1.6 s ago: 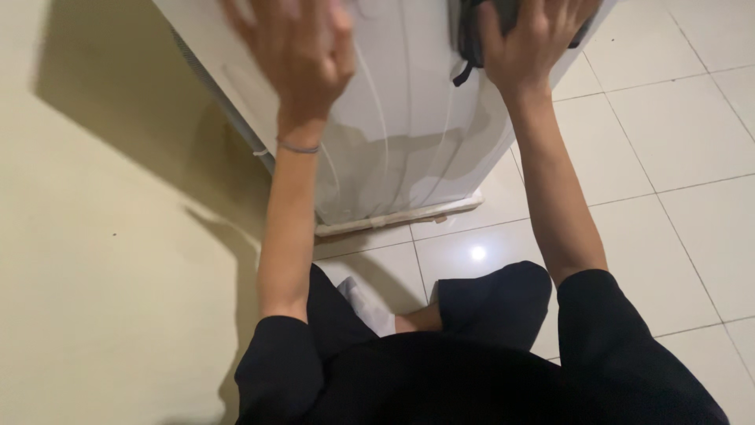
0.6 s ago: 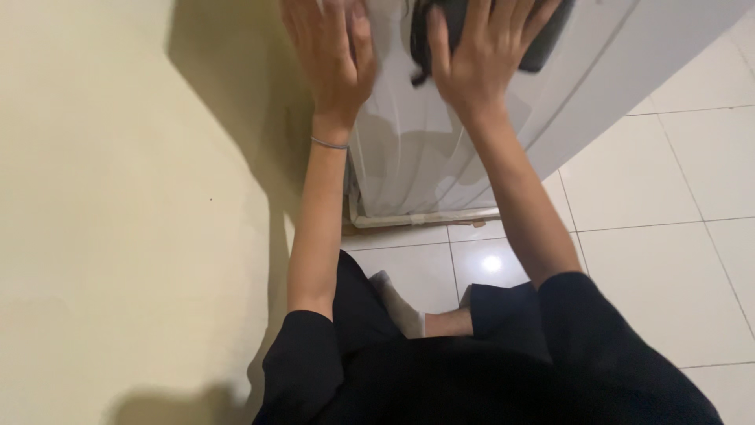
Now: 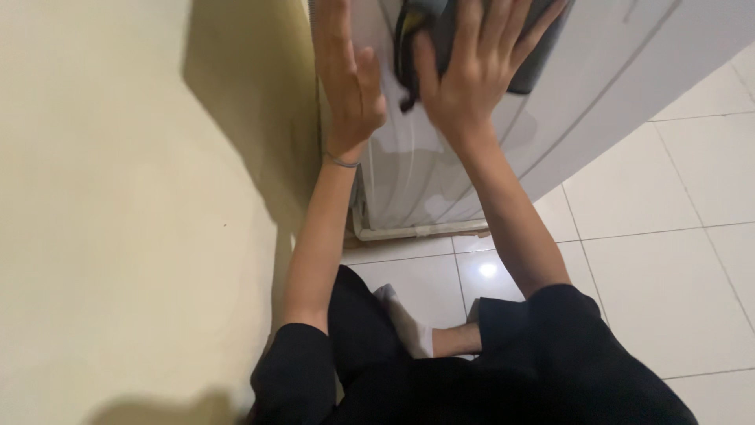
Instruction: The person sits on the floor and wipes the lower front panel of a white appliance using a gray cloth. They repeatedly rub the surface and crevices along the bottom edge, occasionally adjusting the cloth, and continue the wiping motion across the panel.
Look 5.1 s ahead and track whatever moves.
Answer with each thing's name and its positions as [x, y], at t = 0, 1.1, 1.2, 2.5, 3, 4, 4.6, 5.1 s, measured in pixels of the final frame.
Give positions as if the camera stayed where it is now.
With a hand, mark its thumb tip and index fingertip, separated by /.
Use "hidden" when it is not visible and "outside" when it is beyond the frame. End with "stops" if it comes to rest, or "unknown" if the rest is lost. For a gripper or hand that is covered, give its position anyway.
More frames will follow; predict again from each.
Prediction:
gray cloth: [481, 38] [438, 19] [442, 46] [438, 105] [438, 63] [445, 22] [436, 148] [443, 88]
left hand: [365, 50]/outside [352, 68]/outside [352, 68]/outside [346, 85]/outside [345, 88]/outside [360, 82]/outside [384, 117]/[358, 64] [374, 176]/[363, 147]
right hand: [427, 42]/outside [412, 18]/outside [418, 41]/[413, 3] [398, 113]/[419, 77] [399, 79]/[414, 38] [403, 36]/outside [400, 161]/[421, 133] [402, 103]/[432, 56]

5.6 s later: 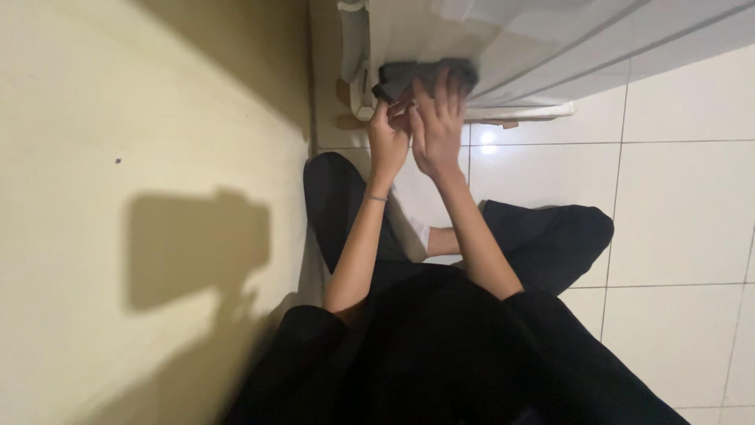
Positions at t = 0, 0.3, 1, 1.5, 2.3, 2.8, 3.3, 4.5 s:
gray cloth: [426, 80] [410, 104] [414, 107] [423, 94] [454, 71] [457, 85] [443, 100] hidden
left hand: [411, 110]/[406, 99] [402, 118]/[403, 109] [402, 115]/[400, 117] [407, 105]/[406, 102] [438, 76]/[435, 78] [433, 99]/[435, 99] [431, 98]/[429, 102] outside
right hand: [414, 111]/[418, 84] [410, 132]/[404, 117] [430, 115]/[432, 112] [443, 97]/[443, 92] [483, 72]/[487, 71] [471, 89]/[487, 80] [458, 101]/[463, 97] outside

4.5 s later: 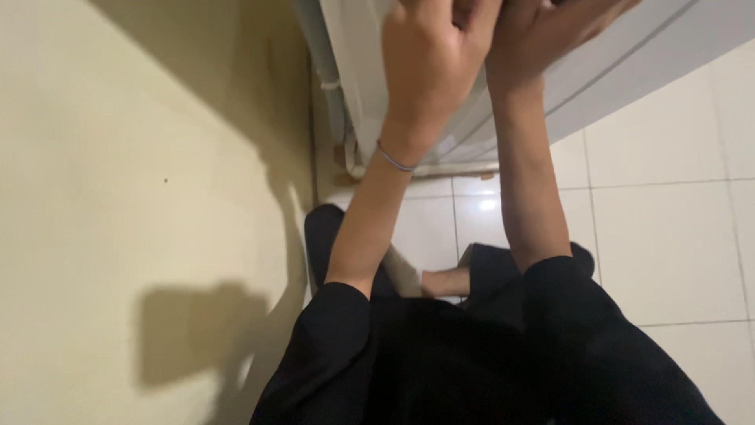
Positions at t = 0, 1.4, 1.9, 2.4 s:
gray cloth: hidden [443, 142] [448, 156] [460, 146]
left hand: outside [436, 152]/[434, 152] [440, 158]/[435, 158] [448, 156]/[447, 151]
right hand: outside [452, 146]/[466, 138] [455, 153]/[478, 145] [467, 148]/[487, 138]

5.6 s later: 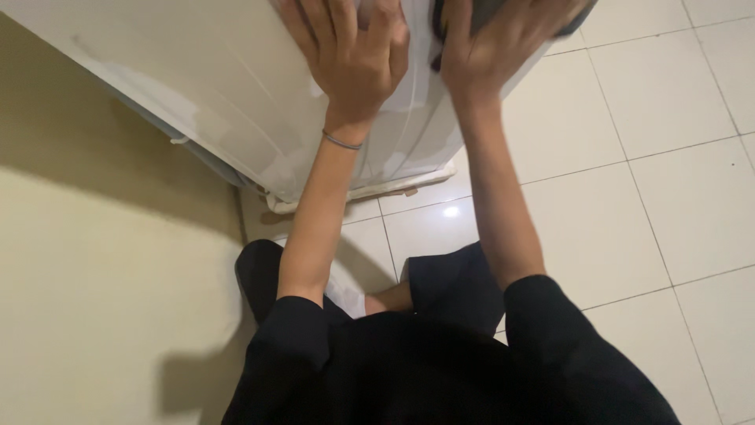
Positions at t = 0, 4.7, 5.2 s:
gray cloth: [510, 17] outside outside
right hand: outside outside [400, 6]/outside

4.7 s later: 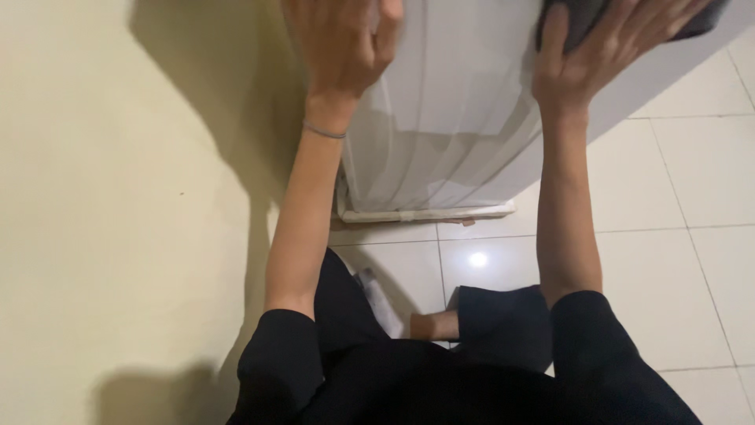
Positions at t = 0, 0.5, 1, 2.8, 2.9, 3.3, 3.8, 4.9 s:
gray cloth: [625, 17] outside hidden hidden outside [428, 91] [405, 29] hidden
right hand: [551, 12]/outside [488, 33]/outside unknown

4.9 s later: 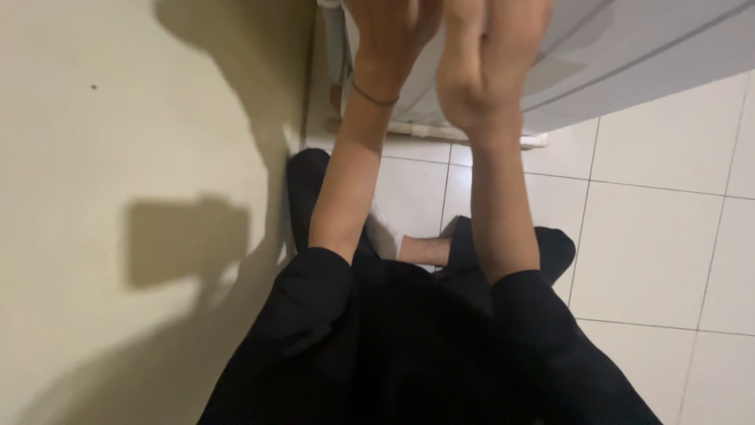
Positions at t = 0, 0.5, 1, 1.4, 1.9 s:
gray cloth: hidden [400, 59] [370, 110] [393, 90] [382, 81]
right hand: outside [480, 96]/[461, 83] [490, 112]/[475, 107] [487, 118]/[472, 113] [489, 119]/[474, 115]

